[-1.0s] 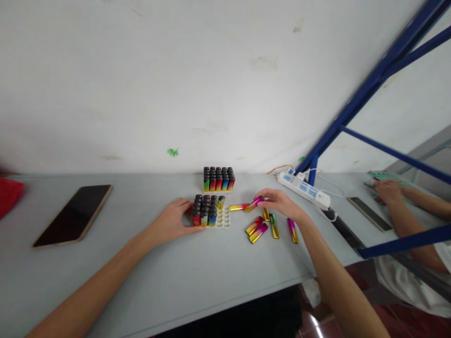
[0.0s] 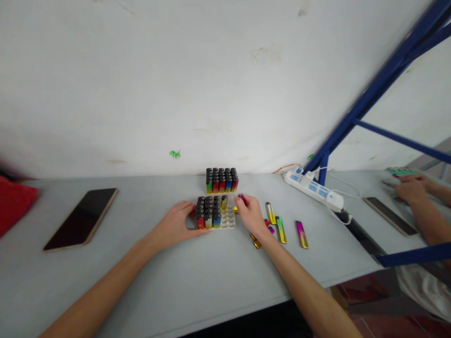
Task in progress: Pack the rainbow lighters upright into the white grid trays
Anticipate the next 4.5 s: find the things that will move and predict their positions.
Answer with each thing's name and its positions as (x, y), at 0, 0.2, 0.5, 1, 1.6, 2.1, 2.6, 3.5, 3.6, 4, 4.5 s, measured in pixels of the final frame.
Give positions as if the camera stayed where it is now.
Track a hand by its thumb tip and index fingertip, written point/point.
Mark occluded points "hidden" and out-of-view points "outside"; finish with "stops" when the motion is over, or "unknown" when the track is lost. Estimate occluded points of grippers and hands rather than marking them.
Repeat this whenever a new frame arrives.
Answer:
magenta and gold lighter: (244, 200) (241, 200) (234, 206) (227, 205) (224, 204) (224, 204) (224, 204) (224, 204) (224, 204) (224, 204) hidden
silver and gold lighter: (270, 213) (270, 213) (270, 213) (270, 213) (272, 205) (247, 185) (244, 202) (229, 209) (229, 210) (227, 211) (224, 212)
right hand: (233, 194)/(241, 207) (231, 195)/(238, 207) (227, 199)/(236, 210) (222, 210)/(225, 210) (267, 204)/(269, 201) (240, 185)/(243, 194) (234, 201)/(245, 214) (223, 207)/(230, 216) (221, 210)/(227, 215) (220, 211)/(226, 211) (260, 204)/(260, 214)

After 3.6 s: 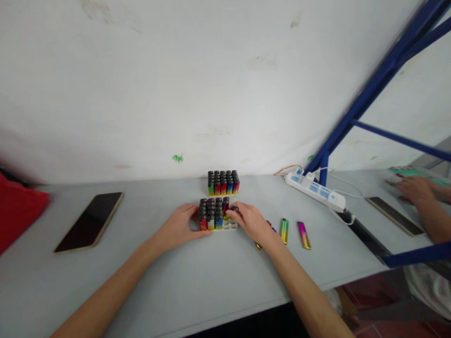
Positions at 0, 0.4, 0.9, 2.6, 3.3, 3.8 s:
green and gold lighter: (284, 231) (284, 231) hidden (240, 201) (231, 213) (227, 215)
right hand: (223, 212)/(229, 217) (222, 213)/(228, 213) (261, 206)/(262, 215) (233, 200)/(237, 210) (224, 218)/(230, 222) (275, 229)/(274, 227)

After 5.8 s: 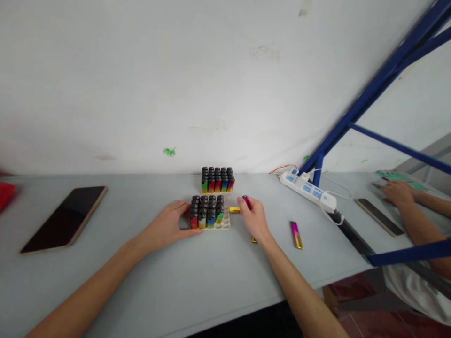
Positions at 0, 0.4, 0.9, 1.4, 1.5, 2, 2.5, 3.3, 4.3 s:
white grid tray of lighters: hidden (210, 216) (210, 215) (210, 215) (210, 214) (208, 215) (203, 219) stops
purple and gold lighter: (247, 202) (234, 210) (224, 222) (214, 221) stops
red and gold lighter: (254, 238) (254, 238) (254, 238) (254, 238) (254, 238) (246, 210) (238, 199) (236, 197) (222, 201)
right hand: (237, 195)/(244, 210) (227, 208)/(233, 219) (221, 224)/(221, 224) (234, 217)/(240, 222) (247, 214)/(250, 213) (243, 206)/(243, 210) (227, 191)/(237, 205) (227, 190)/(231, 203) (227, 204)/(228, 200)

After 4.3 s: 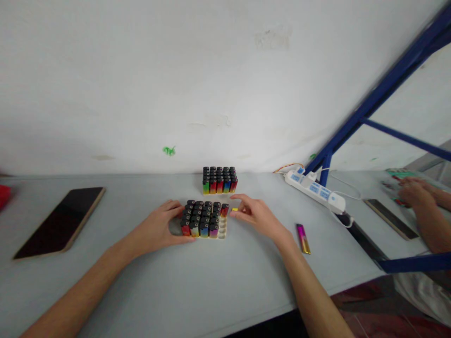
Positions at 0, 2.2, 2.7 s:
purple, pink and gold lighter: (303, 238) (231, 206) (227, 204)
right hand: (230, 206)/(231, 201) (225, 206)/(227, 210) (226, 211)/(231, 211)

